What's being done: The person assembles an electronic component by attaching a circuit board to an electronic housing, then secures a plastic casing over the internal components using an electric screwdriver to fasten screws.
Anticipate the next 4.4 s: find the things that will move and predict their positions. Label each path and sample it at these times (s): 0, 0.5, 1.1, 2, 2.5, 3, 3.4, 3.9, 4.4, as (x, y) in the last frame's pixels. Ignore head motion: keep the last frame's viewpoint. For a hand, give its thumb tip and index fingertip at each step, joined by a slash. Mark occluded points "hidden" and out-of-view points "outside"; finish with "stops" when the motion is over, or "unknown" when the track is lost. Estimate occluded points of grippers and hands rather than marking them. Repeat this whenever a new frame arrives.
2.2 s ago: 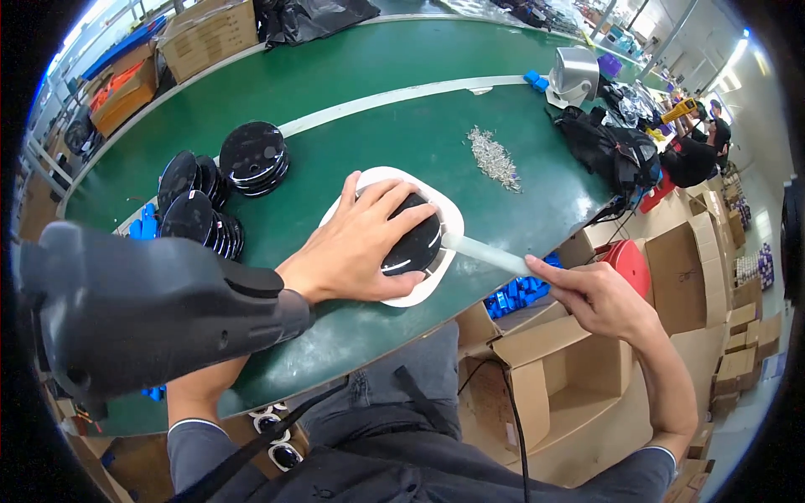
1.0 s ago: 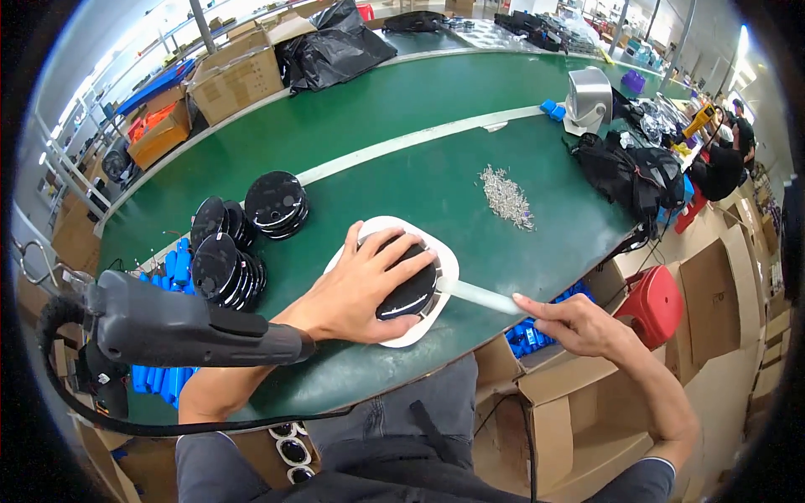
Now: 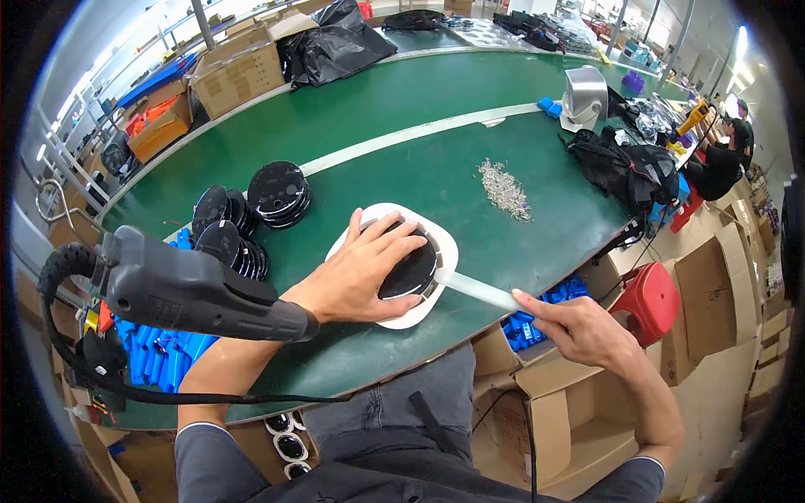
round black cover: (399, 260) (403, 261) (398, 266) (388, 262) (389, 261) (389, 261) (389, 260) (389, 261) (383, 265)
pale flat pry tool: (485, 292) (470, 310) (464, 321) (461, 306) (439, 326) (443, 323) (444, 327) (434, 336) (447, 326)
left hand: (409, 303)/(422, 242) (411, 308)/(433, 244) (405, 317)/(424, 245) (409, 318)/(399, 239) (399, 323)/(401, 239) (403, 327)/(397, 236) (386, 320)/(391, 231) (363, 311)/(385, 238) (365, 315)/(384, 251)
right hand: (540, 324)/(516, 291) (534, 335)/(501, 304) (496, 364)/(486, 323) (498, 350)/(486, 303) (492, 365)/(471, 326) (489, 362)/(469, 320) (484, 363)/(466, 322) (487, 375)/(466, 336) (492, 369)/(474, 326)

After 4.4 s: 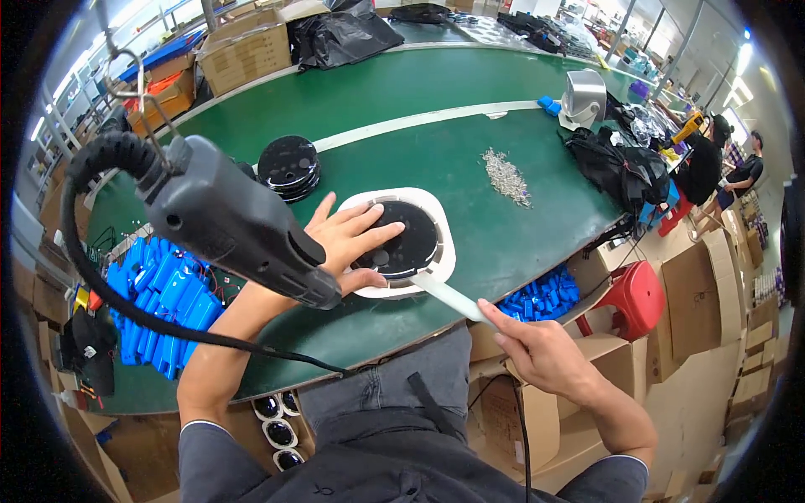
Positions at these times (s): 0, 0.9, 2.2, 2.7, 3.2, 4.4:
white plastic housing: (399, 244) (395, 237) (417, 234) (435, 242) stops
round black cover: (398, 238) (393, 232) (419, 227) (435, 235) (442, 233) hidden
pale flat pry tool: (457, 299) (452, 296) (465, 300) (474, 294) (488, 284) (581, 196)
left hand: (376, 287)/(400, 224) (354, 278)/(366, 195) (412, 188)/(426, 170) (391, 204)/(400, 183) (395, 198)/(394, 179) (192, 176)/(201, 162)
right hand: (499, 341)/(483, 300) (499, 338)/(481, 300) (503, 338)/(488, 300) (501, 330)/(491, 288) (503, 302)/(481, 274) (595, 219)/(598, 215)

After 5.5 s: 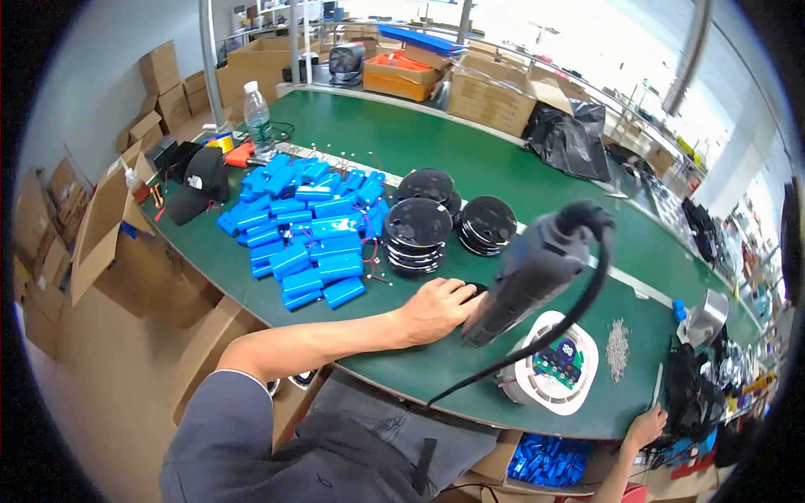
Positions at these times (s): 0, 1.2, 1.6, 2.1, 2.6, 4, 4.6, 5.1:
white plastic housing: (551, 365) (551, 365) (551, 365) (520, 350) (497, 341) (514, 356) (512, 366) (511, 366)
round black cover: (473, 297) (466, 272) stops
dark gray electric screwdriver: (526, 277) (526, 277) (460, 227) (663, 440) (683, 412) (680, 329) (676, 335) (664, 331)
green circuit board with display: (557, 360) (557, 360) (557, 360) (528, 344) (504, 335) (520, 350) (518, 363) (517, 362)
left hand: (462, 312)/(478, 294) (521, 330)/(524, 314) (534, 317)/(531, 306) (511, 314)/(509, 306) (328, 246)/(487, 306) (530, 315)/(541, 308) (529, 327)/(541, 321) (528, 326)/(541, 320)
right hand: (653, 412)/(660, 405) (474, 324)/(590, 263) (472, 282)/(566, 218) (606, 410)/(693, 390) (640, 399)/(685, 365) (641, 278)/(649, 265) (630, 282)/(635, 274) (614, 282)/(623, 274)

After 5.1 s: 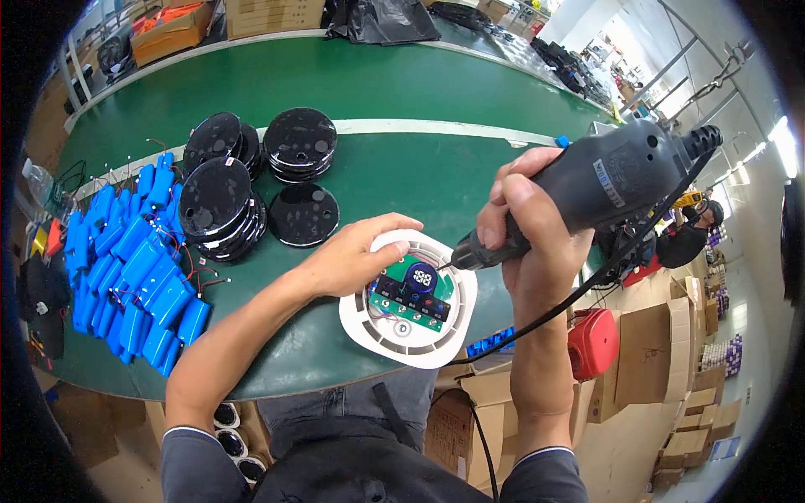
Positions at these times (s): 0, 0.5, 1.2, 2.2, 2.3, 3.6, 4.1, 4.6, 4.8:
dark gray electric screwdriver: (576, 195) (573, 187) (599, 228) (537, 228) (537, 228) (652, 261) (655, 269) (596, 214) (586, 201)
left hand: (404, 248)/(417, 230) (404, 248)/(417, 230) (412, 241)/(421, 223) (412, 244)/(425, 225) (412, 244)/(425, 224) (421, 283)/(421, 270) (427, 266)/(417, 258) (414, 246)/(415, 242) (417, 251)/(420, 245)
right hand: (507, 182)/(514, 162) (487, 178)/(498, 170) (553, 211)/(554, 181) (448, 228)/(456, 194) (450, 228)/(458, 194) (650, 238)/(637, 208) (623, 255)/(631, 231) (545, 213)/(552, 183) (528, 197)/(536, 177)

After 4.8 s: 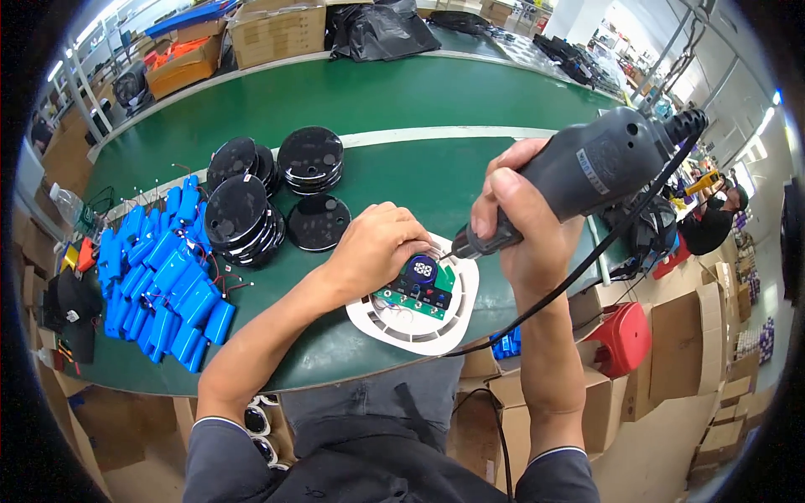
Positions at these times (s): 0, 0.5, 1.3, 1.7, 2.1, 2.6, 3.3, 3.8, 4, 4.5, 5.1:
white plastic housing: (414, 293) (415, 295) (415, 294) (415, 294) (415, 294) (416, 285) (426, 276) (476, 265) (484, 263) (482, 262) (477, 258)
dark gray electric screwdriver: (569, 179) (554, 169) (620, 189) (689, 217) (703, 257) (639, 299) (344, 390) (280, 245) stops
green circuit board with display: (416, 283) (417, 283) (422, 286) (422, 286) (422, 286) (420, 279) (424, 276) (475, 253) (488, 238) (482, 212) (485, 178)
blue battery pack: hidden hidden hidden hidden hidden hidden hidden hidden (468, 252) (465, 250) (483, 245)
left hand: (421, 247)/(424, 241) (426, 250)/(426, 245) (453, 252)/(456, 245) (491, 221)/(495, 219) (515, 191)/(521, 193) (401, 300)/(433, 248) (388, 290)/(443, 255) (436, 271)/(476, 247) (453, 247)/(481, 224) (485, 205)/(475, 191) (493, 173)/(498, 171)
right hand: (491, 176)/(502, 158) (475, 164)/(486, 158) (564, 169)/(566, 151) (665, 187)/(665, 174) (648, 245)/(657, 226) (560, 368)/(564, 266) (409, 492)/(370, 347) (493, 284)/(532, 236) (470, 293)/(529, 233) (473, 288)/(531, 234) (474, 270)/(524, 234)

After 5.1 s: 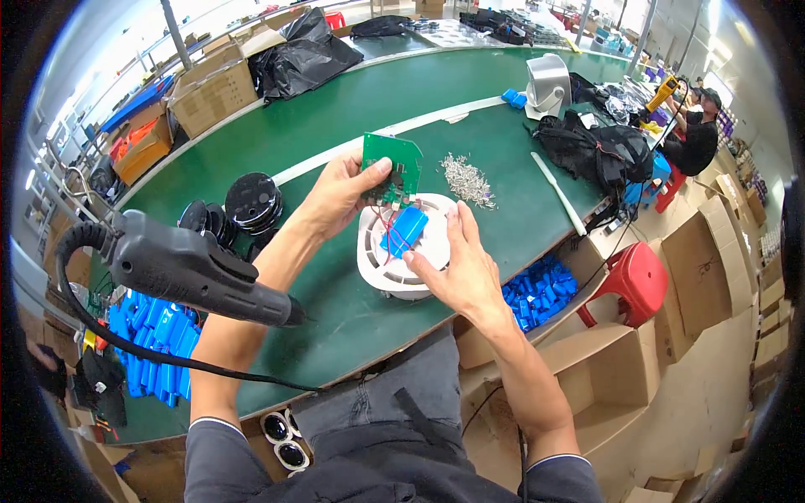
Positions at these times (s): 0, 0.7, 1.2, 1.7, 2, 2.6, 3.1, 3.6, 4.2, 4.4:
green circuit board with display: (391, 169) (391, 173) (376, 173) (433, 239) (426, 240) (414, 243) stops
blue battery pack: (404, 233) (401, 238) (470, 222) (471, 226) (467, 207) (161, 325) (186, 324) hidden hidden hidden
left hand: (388, 162)/(401, 158) (386, 164)/(402, 162) (364, 150)/(380, 153) (436, 224)/(438, 218) (466, 249)/(458, 195) (172, 340)/(154, 321) (196, 339)/(180, 318) (203, 315)/(192, 297) (224, 312)/(222, 293) (301, 285)/(296, 233)
right hand: (411, 259)/(460, 209) (412, 212)/(416, 212) (506, 161)/(495, 181) (517, 127)/(500, 152) (511, 106)/(488, 127) (414, 173)/(403, 158) (438, 194)/(426, 183) (512, 215)/(503, 205) (508, 241)/(500, 230) (481, 289)/(489, 233)

